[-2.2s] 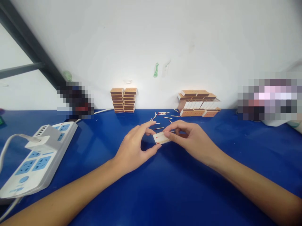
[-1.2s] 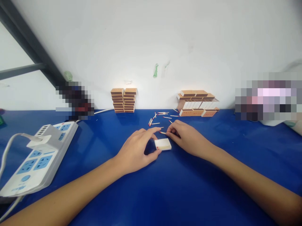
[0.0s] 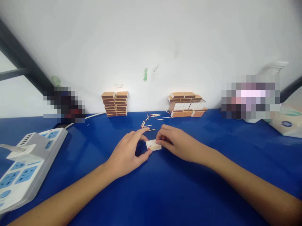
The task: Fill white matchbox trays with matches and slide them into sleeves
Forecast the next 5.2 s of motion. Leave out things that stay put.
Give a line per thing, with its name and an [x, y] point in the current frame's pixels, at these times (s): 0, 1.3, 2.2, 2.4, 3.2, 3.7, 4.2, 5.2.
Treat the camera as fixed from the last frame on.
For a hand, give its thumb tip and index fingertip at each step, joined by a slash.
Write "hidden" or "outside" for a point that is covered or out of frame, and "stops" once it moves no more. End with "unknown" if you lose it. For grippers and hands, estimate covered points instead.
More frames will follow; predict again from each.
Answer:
white matchbox tray: [153, 145] [150, 143] [149, 141] [149, 141] [150, 143] [149, 143] [149, 143] [146, 144]
right hand: [160, 140]/[160, 145] [153, 129]/[154, 131] [146, 125]/[143, 125] [147, 127]/[148, 129] [152, 118]/[148, 118] [147, 121]/[148, 123] [155, 118]/[158, 121] [147, 146]/[150, 148]

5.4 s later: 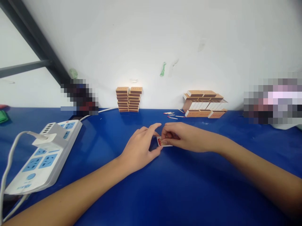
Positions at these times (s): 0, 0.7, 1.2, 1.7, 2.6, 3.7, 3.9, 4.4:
white matchbox tray: [163, 142] [165, 141] [164, 140] [164, 141] [160, 135] stops
left hand: [160, 146]/[162, 126] [160, 146]/[163, 126] [159, 146]/[161, 125] [159, 146]/[161, 125] [156, 140]/[156, 122] stops
right hand: [162, 141]/[166, 142] [171, 119]/[174, 121] [173, 119]/[174, 119] [172, 116]/[174, 118] [164, 123]/[165, 127] [161, 129]/[162, 130] [161, 130]/[161, 132] [168, 114]/[167, 114]

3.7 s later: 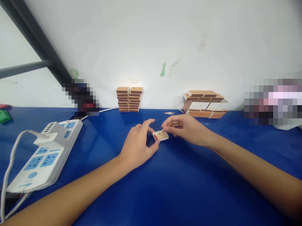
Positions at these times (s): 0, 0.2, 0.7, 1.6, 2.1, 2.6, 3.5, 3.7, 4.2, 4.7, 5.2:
white matchbox tray: [161, 136] [160, 134] [160, 137] [165, 140] [166, 141] [165, 141] [164, 141] [165, 140] [166, 138] [164, 138] [163, 135]
small bunch of matches: [169, 113] [169, 113] [168, 113] [167, 140] hidden hidden hidden hidden hidden hidden hidden
red-tipped match: [181, 110] [181, 110] [181, 110] [181, 110] [181, 110] hidden hidden [177, 132] [167, 133] hidden hidden
left hand: [156, 140]/[157, 121] [156, 139]/[155, 120] [155, 141]/[156, 122] [161, 146]/[163, 126] [162, 146]/[164, 126] [161, 146]/[163, 126] [161, 146]/[163, 126] [161, 146]/[163, 126] [161, 144]/[162, 123] [160, 142]/[161, 123] [158, 140]/[160, 123]
right hand: [162, 128]/[163, 129] [161, 130]/[162, 131] [168, 114]/[168, 114] [170, 135]/[169, 138] [169, 138]/[170, 142] [174, 116]/[174, 117] unknown

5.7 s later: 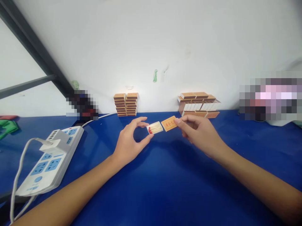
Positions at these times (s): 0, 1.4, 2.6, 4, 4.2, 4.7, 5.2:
white matchbox tray: [155, 128] [152, 136] hidden hidden hidden hidden hidden
orange matchbox sleeve: [169, 124] [158, 134] [143, 113] stops
left hand: [151, 135]/[147, 119] [153, 141]/[152, 123] [150, 135]/[151, 128] [146, 139]/[149, 132] [146, 139]/[149, 132] [134, 114]/[133, 107] [132, 98]/[134, 97]
right hand: [172, 120]/[176, 127] [166, 136]/[161, 125] [170, 137]/[164, 137] [171, 136]/[166, 136] stops

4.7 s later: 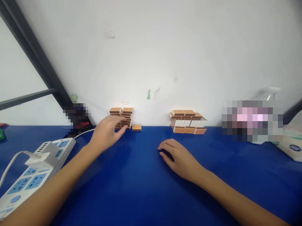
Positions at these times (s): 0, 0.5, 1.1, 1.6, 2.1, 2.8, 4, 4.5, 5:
orange matchbox sleeve: [127, 109] [128, 109] [150, 159] [150, 158] [150, 154] [150, 152] [209, 126] [209, 129] [207, 129]
white matchbox tray: hidden hidden hidden hidden hidden [142, 156] [152, 159] [149, 149] [135, 132]
left hand: [128, 128]/[128, 121] [128, 113]/[130, 111] [153, 166]/[151, 158] [150, 165]/[152, 154] [151, 162]/[151, 148] [153, 159]/[153, 147] [151, 165]/[155, 153] [147, 155]/[149, 144] [136, 138]/[134, 129]
right hand: [163, 152]/[158, 151] [164, 152]/[159, 151] [182, 131]/[183, 136] [237, 123]/[258, 130] [199, 121]/[203, 129] [163, 148]/[160, 150] [209, 128]/[211, 131] [214, 127]/[214, 128] [224, 119]/[224, 120]

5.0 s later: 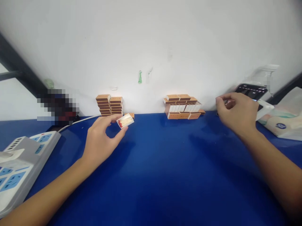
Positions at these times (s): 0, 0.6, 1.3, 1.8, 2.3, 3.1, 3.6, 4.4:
white matchbox tray: hidden hidden hidden hidden hidden [137, 136] [128, 131] [128, 134]
orange matchbox sleeve: [132, 116] [132, 116] [132, 116] [141, 132] [141, 135] [155, 130] [220, 106] [205, 111]
white matchbox tray: [125, 121] [127, 124] [139, 148] stops
left hand: [125, 127]/[122, 117] [127, 129]/[125, 119] [138, 151]/[140, 139] [135, 141]/[134, 128] [137, 144]/[136, 134] [139, 144]/[138, 133] [130, 135]/[127, 128] [129, 137]/[128, 133]
right hand: [217, 101]/[218, 103] [213, 101]/[213, 101] [133, 121]/[134, 116] [144, 139]/[142, 131] [151, 136]/[153, 128] [158, 128]/[162, 134] [226, 105]/[226, 109] [206, 115]/[209, 113]

